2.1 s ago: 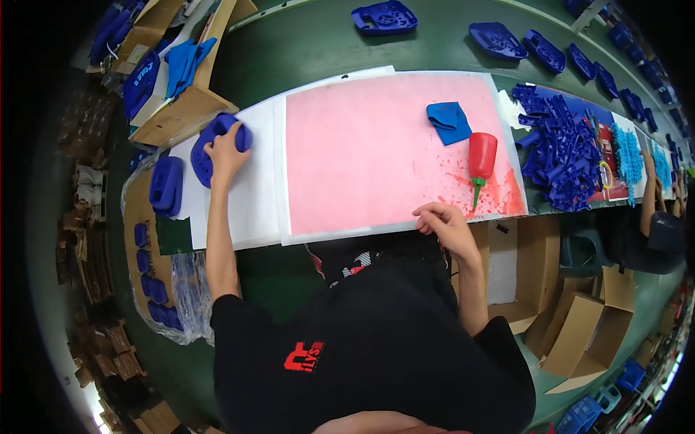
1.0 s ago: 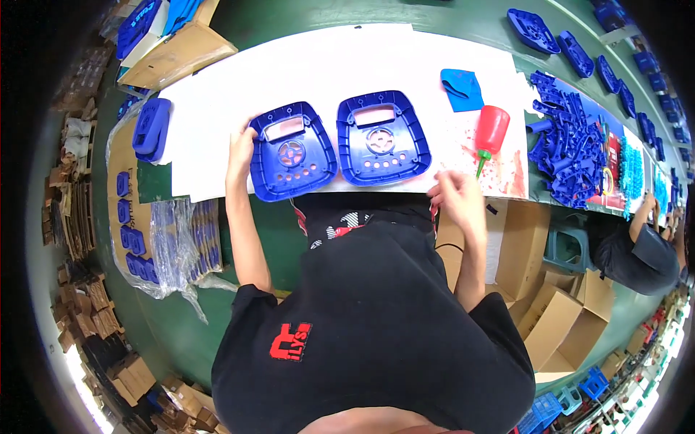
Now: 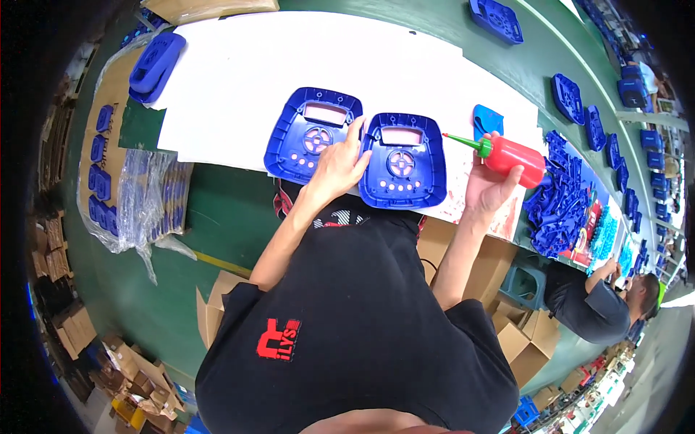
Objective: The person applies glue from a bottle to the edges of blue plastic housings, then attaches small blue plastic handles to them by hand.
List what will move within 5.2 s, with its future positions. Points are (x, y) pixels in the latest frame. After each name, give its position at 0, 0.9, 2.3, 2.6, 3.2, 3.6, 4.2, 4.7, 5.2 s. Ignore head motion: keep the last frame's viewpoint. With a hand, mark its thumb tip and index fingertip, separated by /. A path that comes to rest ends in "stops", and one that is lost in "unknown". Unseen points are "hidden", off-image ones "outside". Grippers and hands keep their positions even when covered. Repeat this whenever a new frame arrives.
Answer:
red glue bottle with green nozzle: (510, 159) (461, 144) (482, 150) (498, 155) (492, 161) stops
small blue plastic handle: hidden hidden hidden hidden (552, 142) (480, 115) (403, 127) stops
right hand: (523, 171)/(510, 140) (459, 140)/(470, 132) (488, 144)/(475, 137) (506, 147)/(498, 150) (550, 152)/(554, 149) (488, 111)/(470, 104) (408, 137)/(404, 122) stops

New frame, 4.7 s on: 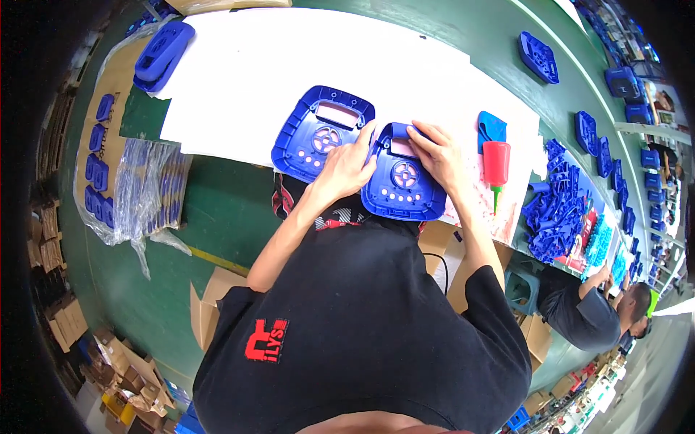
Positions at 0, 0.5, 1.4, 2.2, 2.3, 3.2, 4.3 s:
deep blue plastic housing: (323, 135) (323, 135) (323, 135) (323, 135) (323, 135) (385, 179) (402, 193)
shallow blue plastic housing: (404, 173) (404, 173) (404, 173) (405, 175) (407, 177) (517, 51) (517, 51)
red glue bottle with green nozzle: (496, 166) (496, 166) (496, 166) (496, 166) (496, 166) (501, 160) (463, 150)
small blue plastic handle: (407, 131) (405, 131) (400, 132) (392, 131) (393, 133) (508, 41) (508, 41)
left hand: (373, 158)/(369, 121) (372, 158)/(369, 121) (370, 158)/(368, 120) (395, 143)/(396, 128) (395, 143)/(397, 128) (357, 138)/(355, 129) (384, 156)/(383, 146)
right hand: (413, 142)/(409, 128) (414, 140)/(409, 126) (418, 142)/(412, 128) (410, 147)/(403, 129) (410, 149)/(404, 130) (486, 139)/(504, 153) (509, 151)/(473, 126)

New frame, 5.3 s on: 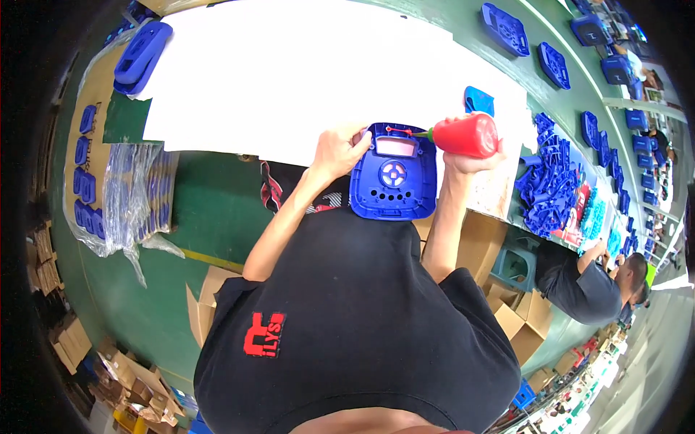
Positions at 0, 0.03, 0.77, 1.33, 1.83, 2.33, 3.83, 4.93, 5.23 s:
deep blue plastic housing: (393, 173) (394, 172) (408, 173) (423, 170) (427, 170) (404, 174) (398, 166) (514, 10) (514, 10)
red glue bottle with green nozzle: (464, 136) (464, 135) (493, 125) (486, 140) stops
small blue plastic handle: hidden hidden hidden (528, 121) (521, 121) (496, 141) (389, 130) outside outside
left hand: (370, 135)/(370, 127) (370, 135)/(369, 128) (364, 133)/(364, 127) (346, 137)/(346, 131) (344, 132)/(343, 129) (365, 130)/(360, 126) (381, 138)/(382, 122) (175, 78)/(169, 71) (149, 85)/(132, 77)
right hand: (510, 145)/(477, 114) (508, 145)/(475, 113) (495, 118)/(495, 112) (535, 115)/(539, 115) (533, 128)/(537, 124) (517, 145)/(498, 135) (406, 142)/(400, 126) (481, 102)/(473, 111) (459, 166)/(453, 165)

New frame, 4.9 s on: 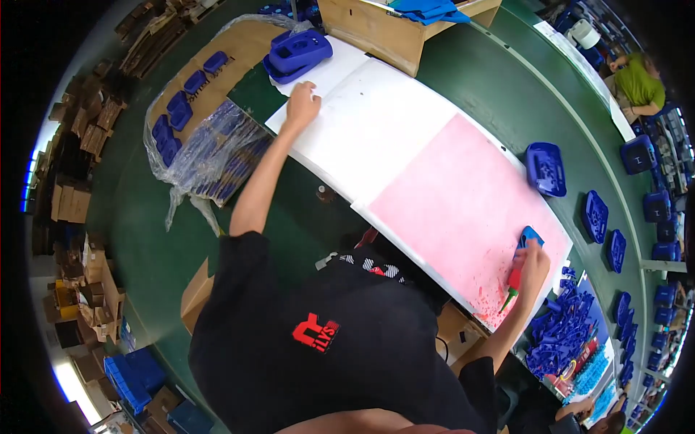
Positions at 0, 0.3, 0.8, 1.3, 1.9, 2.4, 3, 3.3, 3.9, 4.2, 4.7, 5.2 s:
deep blue plastic housing: (300, 50) (300, 50) (309, 49) (380, 92) (463, 212) (509, 198) stops
shallow blue plastic housing: (285, 73) (281, 66) (280, 62) (368, 129) (415, 205) (448, 229) (445, 250) (447, 258) (451, 263) stops
red glue bottle with green nozzle: (518, 275) (518, 275) (518, 275) (518, 275) (518, 275) (518, 275) (522, 272) (550, 278) (527, 260) (513, 262) (510, 260) (513, 271)
left hand: (315, 97)/(313, 87) (288, 85)/(280, 67) (289, 78)/(287, 55) (344, 141)/(352, 116) (397, 241)/(411, 209) (437, 295)/(453, 278) (429, 220)/(421, 215) (440, 225)/(430, 222) (442, 231)/(430, 229) stops
right hand: (531, 240)/(522, 246) (493, 288)/(488, 285) (461, 289)/(462, 286) (456, 256)/(460, 250) (483, 246)/(496, 223) (515, 223)/(506, 236) (507, 272)/(523, 288) (543, 280)/(537, 275) (525, 256)/(510, 242) (508, 252)/(501, 243) (506, 250)/(499, 242) (504, 257)/(505, 255)

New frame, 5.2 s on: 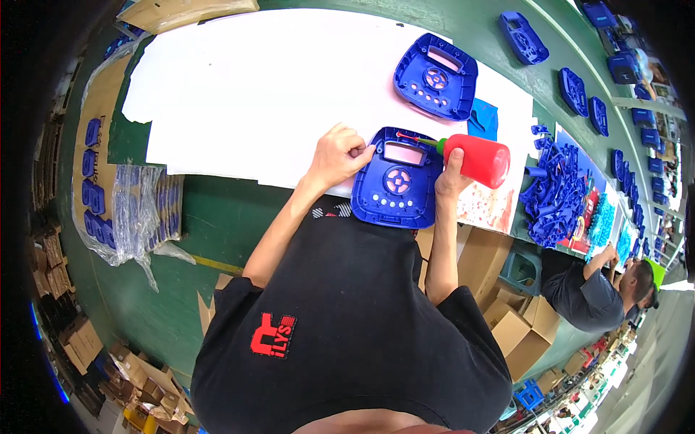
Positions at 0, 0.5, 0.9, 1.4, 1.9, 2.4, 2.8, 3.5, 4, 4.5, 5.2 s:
shallow blue plastic housing: (396, 179) (396, 179) (397, 178) (399, 177) (401, 178) (399, 177) (399, 178) (401, 180) (412, 176) (418, 179) (520, 40)
red glue bottle with green nozzle: (475, 158) (479, 157) (476, 151) (498, 143) (489, 159) stops
small blue plastic handle: hidden hidden hidden (543, 131) (540, 131) (536, 114) (538, 128) (399, 133) (408, 133) (420, 135) (506, 27)
left hand: (372, 150)/(357, 154) (371, 150)/(356, 154) (371, 149)/(356, 153) (366, 146)/(352, 153) (364, 146)/(350, 153) (366, 147)/(352, 152) (366, 147)/(355, 149) (391, 135)/(392, 117) (385, 140)/(388, 127) (382, 132)/(385, 121) (402, 57)/(412, 25)
right hand: (456, 148)/(458, 141) (463, 141)/(466, 141) (457, 136)/(467, 134) (504, 138)/(480, 151) (537, 127)/(531, 147) (531, 115)/(532, 123) (537, 126)/(539, 118) (412, 143)/(405, 124) (408, 149)/(403, 129) (409, 145)/(414, 127) (532, 111)/(523, 114)

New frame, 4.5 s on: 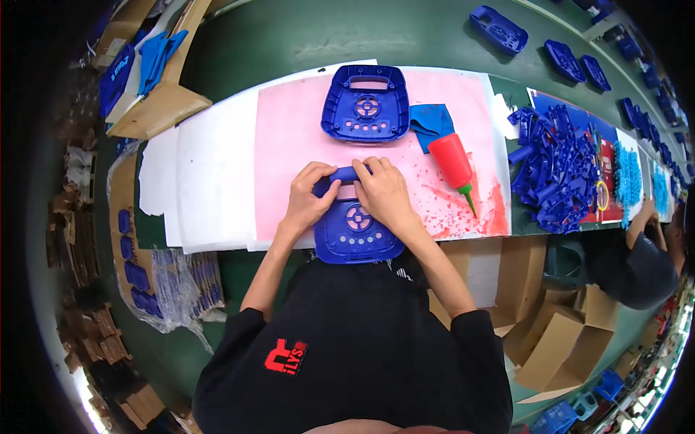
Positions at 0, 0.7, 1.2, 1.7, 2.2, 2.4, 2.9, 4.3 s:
deep blue plastic housing: (366, 104) (362, 109) (354, 148) (354, 170) stops
shallow blue plastic housing: (358, 216) (413, 24) stops
red glue bottle with green nozzle: (452, 163) (452, 163) (445, 160) (449, 105) (383, 105) (382, 106) (406, 113) (445, 118)
small blue plastic handle: (344, 175) (387, 21) stops
left hand: (333, 180)/(332, 168) (336, 100)/(331, 66) (342, 101)/(349, 96) (348, 102)/(352, 103) (342, 96)/(348, 97) (345, 95)/(350, 96) (348, 95)/(352, 97) (353, 107)/(351, 110)
right hand: (363, 183)/(359, 164) (473, 88)/(472, 96) (453, 138)/(464, 151) (521, 93)/(457, 62) (443, 90)/(397, 80) (442, 90)/(395, 81) (467, 105)/(421, 88) (474, 125)/(460, 104)

